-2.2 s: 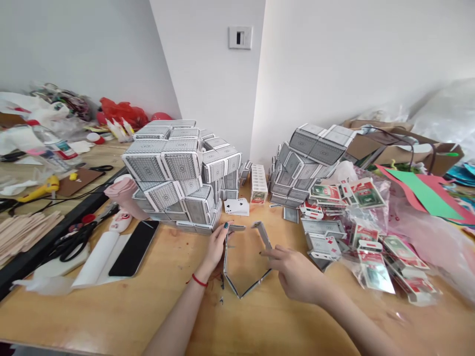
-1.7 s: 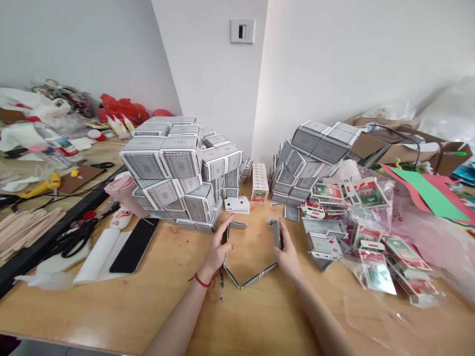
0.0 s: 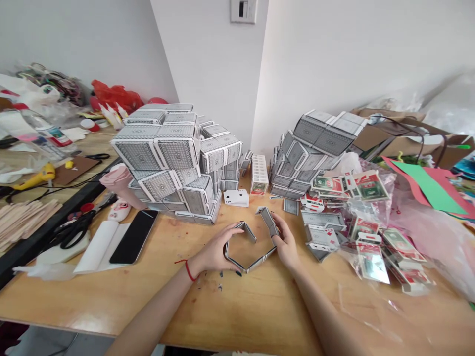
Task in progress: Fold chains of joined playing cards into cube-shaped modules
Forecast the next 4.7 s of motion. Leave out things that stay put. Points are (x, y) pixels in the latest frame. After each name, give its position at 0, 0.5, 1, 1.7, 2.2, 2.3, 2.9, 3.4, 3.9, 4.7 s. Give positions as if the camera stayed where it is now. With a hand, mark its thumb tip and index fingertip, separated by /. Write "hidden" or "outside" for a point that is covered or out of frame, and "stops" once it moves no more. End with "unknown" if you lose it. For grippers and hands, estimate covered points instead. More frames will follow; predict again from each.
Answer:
long chain of folded playing cards: (250, 247) (252, 238) (250, 240) (251, 241) (249, 239) (249, 239) (252, 240) (254, 241) (256, 236) (251, 239)
left hand: (243, 274)/(246, 233) (243, 246)/(243, 219) (224, 218)/(233, 212) (229, 220)/(239, 217) (225, 218)/(239, 215) (225, 217)/(240, 216) (227, 219)/(241, 219) (225, 217)/(241, 214) (273, 267)/(267, 266) (249, 263)/(245, 268)
right hand: (274, 237)/(271, 214) (276, 233)/(273, 221) (269, 240)/(275, 256) (264, 245)/(265, 261) (264, 230)/(255, 221) (266, 230)/(252, 224) (265, 222)/(255, 215) (267, 226)/(262, 223) (266, 221)/(262, 222) (266, 220)/(264, 223)

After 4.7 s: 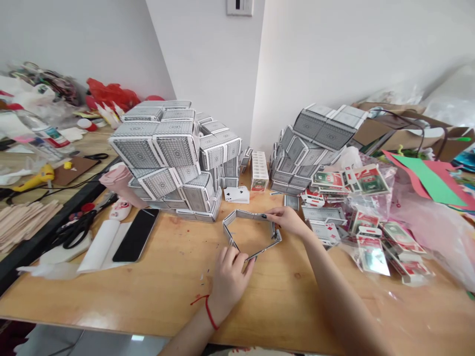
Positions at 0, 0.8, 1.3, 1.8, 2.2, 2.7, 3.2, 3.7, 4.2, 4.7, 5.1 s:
long chain of folded playing cards: (252, 235) (253, 231) (251, 225) (248, 222) stops
left hand: (250, 259)/(247, 263) (251, 260)/(247, 255) (283, 256)/(275, 256) (267, 247)/(268, 244) (267, 243)/(266, 243) (266, 242)/(266, 246) (264, 239)/(267, 241) (262, 237)/(265, 240) (262, 237)/(265, 240) (264, 238)/(267, 242) (264, 234)/(265, 237)
right hand: (266, 217)/(264, 219) (267, 209)/(265, 214) (271, 209)/(268, 216) (267, 210)/(266, 219) (267, 210)/(270, 220) (268, 209)/(269, 220) (268, 209)/(271, 219) stops

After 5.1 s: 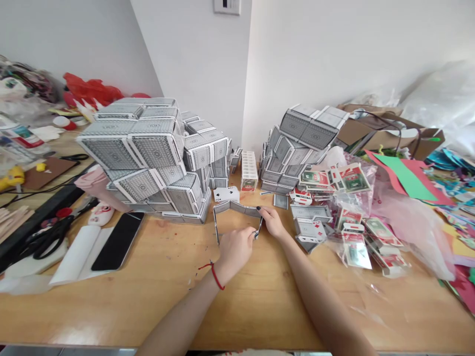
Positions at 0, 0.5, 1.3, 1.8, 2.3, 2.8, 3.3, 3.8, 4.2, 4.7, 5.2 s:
long chain of folded playing cards: (237, 221) (237, 219) (240, 222) (246, 229) (246, 233) (243, 238) (241, 238) (244, 236) (245, 235) stops
panel of joined playing cards with flaps: (311, 226) (311, 226) (311, 226) (311, 226) (311, 226) (311, 226) (311, 226) (311, 226) (311, 226) (311, 226) (312, 212)
left hand: (253, 234)/(255, 238) (256, 233)/(255, 239) (221, 225)/(219, 210) (211, 234)/(211, 219) (221, 210)/(236, 209) (218, 210)/(236, 215) (217, 211)/(231, 216) (221, 209)/(234, 215) (219, 205)/(237, 215) stops
right hand: (258, 209)/(262, 218) (257, 209)/(261, 219) (276, 210)/(266, 203) (274, 211)/(264, 205) (269, 212)/(258, 207) (265, 214)/(251, 212) (263, 215)/(248, 216) (267, 214)/(254, 216) (266, 215)/(254, 215) (275, 217)/(268, 212) (304, 217)/(300, 220)

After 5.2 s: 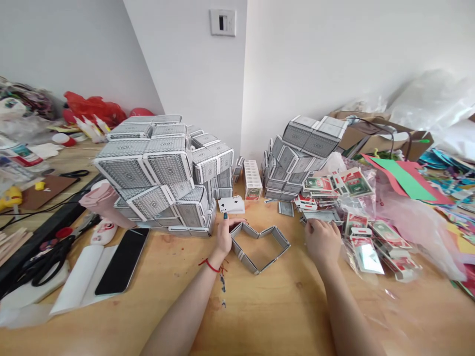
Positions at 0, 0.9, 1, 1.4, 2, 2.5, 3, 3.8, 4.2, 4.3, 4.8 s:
long chain of folded playing cards: (258, 247) (256, 250) (256, 250) (256, 251) (254, 239) (250, 248) (248, 252) (251, 260) (254, 252) (253, 250) (248, 246)
panel of joined playing cards with flaps: (321, 219) (268, 215) (268, 215) (266, 217) (281, 200) (257, 223) (259, 226) (256, 237) (261, 231) (263, 230) (261, 226)
left hand: (227, 217)/(246, 224) (226, 216)/(244, 228) (226, 216)/(245, 228) (227, 216)/(245, 227) (220, 217)/(237, 218) (222, 219)/(236, 217) (241, 261)/(234, 223) (250, 266)/(243, 231) (250, 257)/(253, 220) stops
right hand: (312, 224)/(308, 227) (293, 226)/(287, 221) (295, 229)/(281, 217) (278, 226)/(259, 227) (276, 208)/(276, 189) (244, 237)/(248, 216) (253, 243)/(247, 213) (252, 259)/(240, 225) (262, 250)/(250, 219) (263, 250)/(251, 218) (261, 244)/(251, 213)

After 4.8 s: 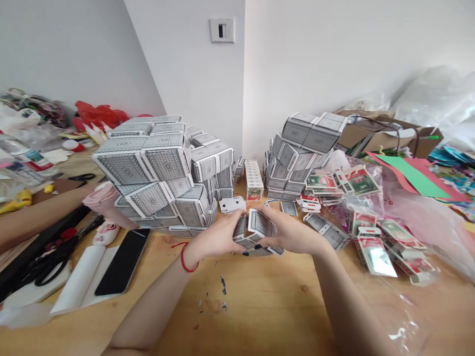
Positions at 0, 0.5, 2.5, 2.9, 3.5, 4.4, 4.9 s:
long chain of folded playing cards: (249, 245) (245, 243) (245, 236) (246, 236) (247, 237) (246, 238) (252, 241)
right hand: (262, 243)/(251, 211) (260, 237)/(250, 205) (258, 244)/(253, 214) (259, 243)/(251, 213) (257, 238)/(251, 204) (258, 236)/(249, 209) (252, 235)/(241, 212)

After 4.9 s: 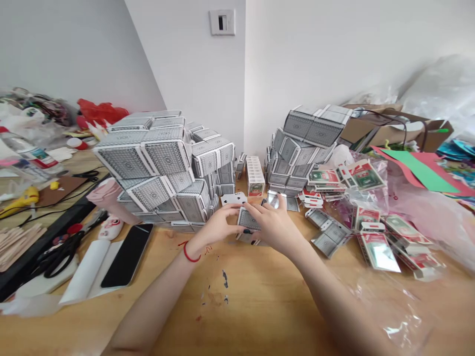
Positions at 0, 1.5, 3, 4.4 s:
left hand: (247, 229)/(248, 218) (238, 227)/(238, 234) stops
right hand: (253, 230)/(242, 207) (274, 228)/(276, 233) (278, 224)/(281, 223) (275, 227)/(279, 230)

